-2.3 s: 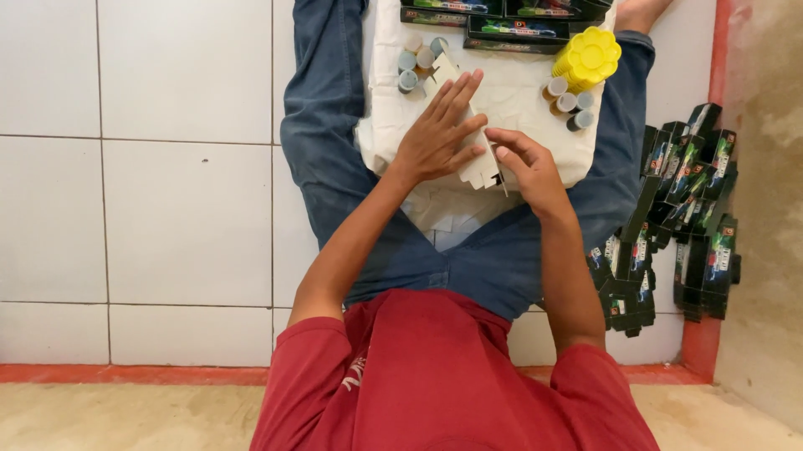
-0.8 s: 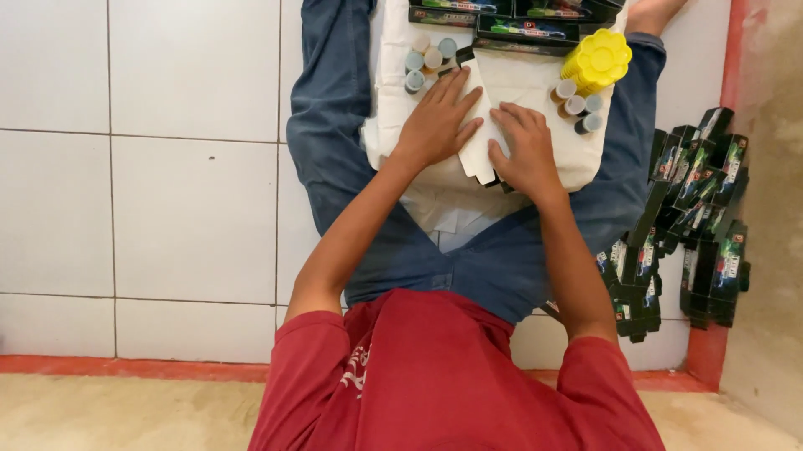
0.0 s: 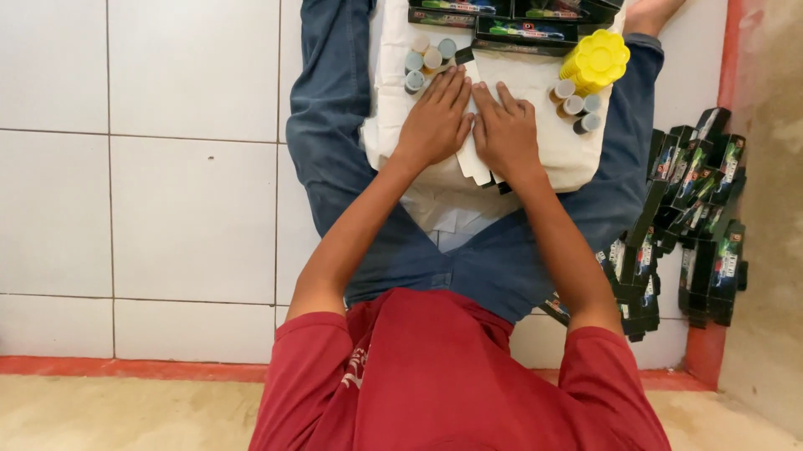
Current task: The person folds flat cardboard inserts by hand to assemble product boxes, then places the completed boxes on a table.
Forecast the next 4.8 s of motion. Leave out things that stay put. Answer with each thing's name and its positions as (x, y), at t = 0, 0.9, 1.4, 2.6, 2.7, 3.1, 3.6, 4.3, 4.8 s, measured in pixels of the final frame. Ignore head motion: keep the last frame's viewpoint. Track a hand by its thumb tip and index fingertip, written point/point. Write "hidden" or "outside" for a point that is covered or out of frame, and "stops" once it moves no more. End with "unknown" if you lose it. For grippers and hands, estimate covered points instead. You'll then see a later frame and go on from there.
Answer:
right hand: (479, 117)/(477, 86) (480, 132)/(486, 99) (481, 148)/(492, 114) (486, 173)/(501, 136) (490, 173)/(504, 138) (489, 174)/(503, 139) (496, 179)/(508, 149) (502, 181)/(509, 154) (510, 179)/(514, 158)

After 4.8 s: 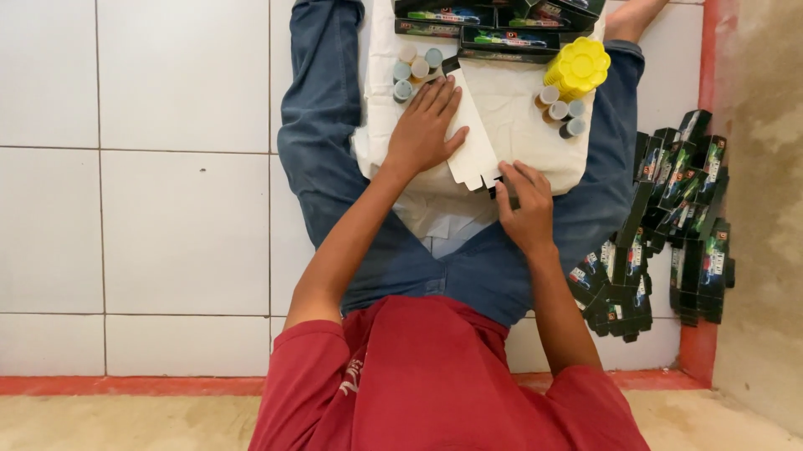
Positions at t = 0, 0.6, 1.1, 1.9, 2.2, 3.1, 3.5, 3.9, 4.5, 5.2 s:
left hand: (466, 126)/(456, 85) (466, 121)/(462, 82) (459, 105)/(446, 71) (471, 105)/(464, 73) (454, 122)/(435, 82) (453, 106)/(440, 74) (456, 116)/(465, 90) (464, 123)/(468, 91) (465, 127)/(469, 92) (458, 136)/(466, 96)
right hand: (499, 186)/(502, 165) (488, 157)/(490, 146) (500, 159)/(501, 148) (504, 147)/(497, 123) (504, 143)/(525, 108) (470, 125)/(463, 116) (478, 121)/(478, 91) (470, 125)/(471, 99) stops

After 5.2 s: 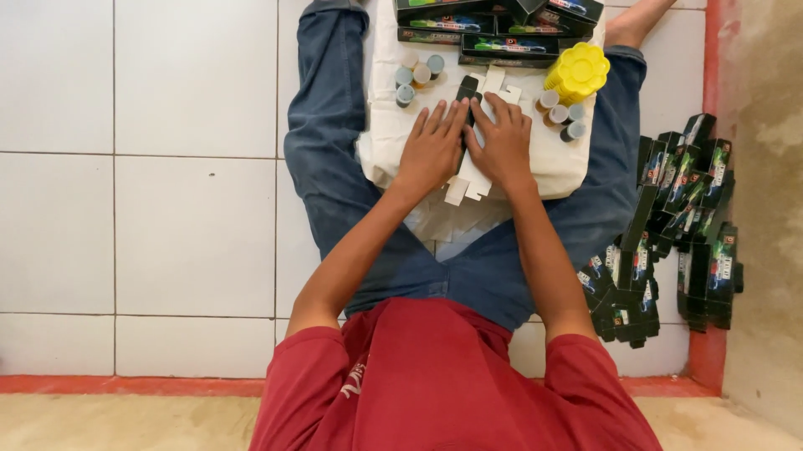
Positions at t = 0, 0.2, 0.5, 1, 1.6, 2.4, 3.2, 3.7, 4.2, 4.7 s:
left hand: (459, 141)/(467, 102) (462, 144)/(465, 105) (469, 168)/(462, 125) (463, 194)/(452, 147) (455, 208)/(448, 163) (483, 163)/(469, 110) (464, 172)/(458, 128) (446, 163)/(450, 119) (452, 160)/(446, 117) (481, 144)/(486, 132)
right hand: (466, 128)/(470, 101) (464, 126)/(471, 100) (465, 125)/(472, 101) (466, 122)/(473, 100) (464, 122)/(472, 99) (467, 124)/(471, 100) (478, 125)/(475, 94) (479, 121)/(485, 94) (481, 115)/(481, 95) (485, 116)/(485, 90)

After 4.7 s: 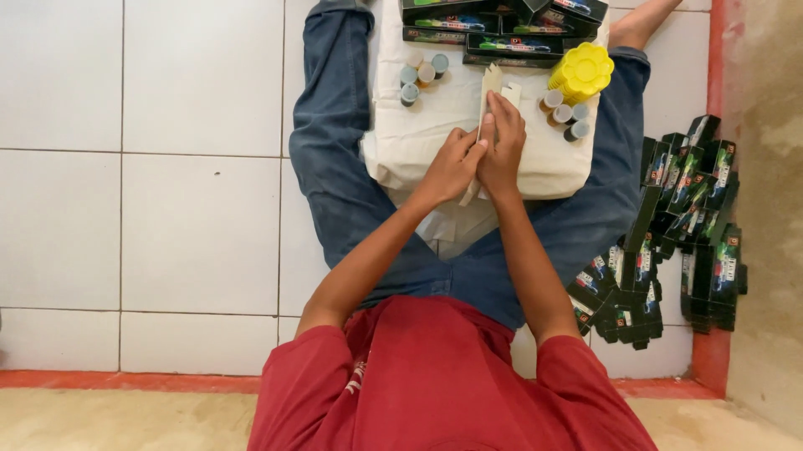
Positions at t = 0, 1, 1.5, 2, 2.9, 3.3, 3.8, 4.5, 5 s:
left hand: (484, 143)/(489, 131) (464, 125)/(468, 95) (458, 142)/(462, 102) (464, 172)/(464, 134) (461, 204)/(456, 162) (461, 210)/(457, 167) (464, 165)/(463, 125) (465, 130)/(472, 93) (463, 139)/(469, 103)
right hand: (488, 115)/(487, 88) (466, 125)/(468, 102) stops

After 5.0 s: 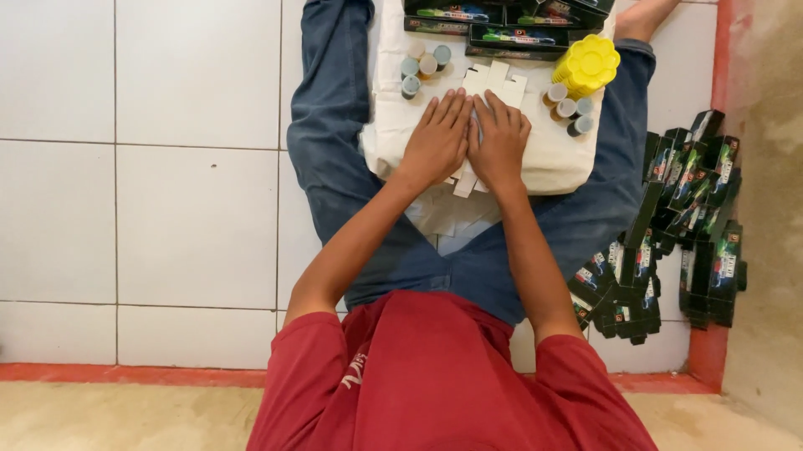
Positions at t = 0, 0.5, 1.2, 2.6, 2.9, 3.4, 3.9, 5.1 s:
left hand: (465, 135)/(471, 98) (453, 174)/(462, 132) (449, 187)/(461, 147) (441, 171)/(460, 158) (445, 190)/(450, 145) (459, 181)/(459, 140) (457, 144)/(466, 112) (456, 141)/(462, 101)
right hand: (470, 119)/(473, 96) (472, 118)/(475, 97) (480, 119)/(488, 92) (463, 130)/(463, 111) stops

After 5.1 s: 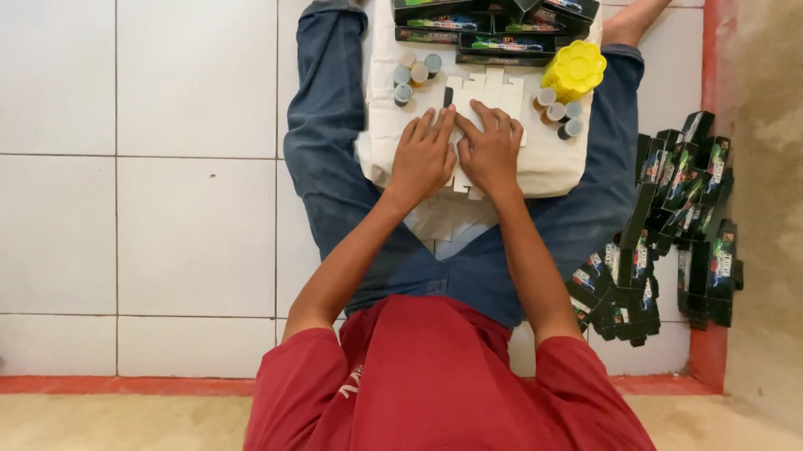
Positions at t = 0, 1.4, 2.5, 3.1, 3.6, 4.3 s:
left hand: (450, 145)/(456, 106) (457, 200)/(459, 152) (448, 219)/(449, 168) (453, 200)/(453, 152) (453, 194)/(451, 152) (453, 142)/(458, 112)

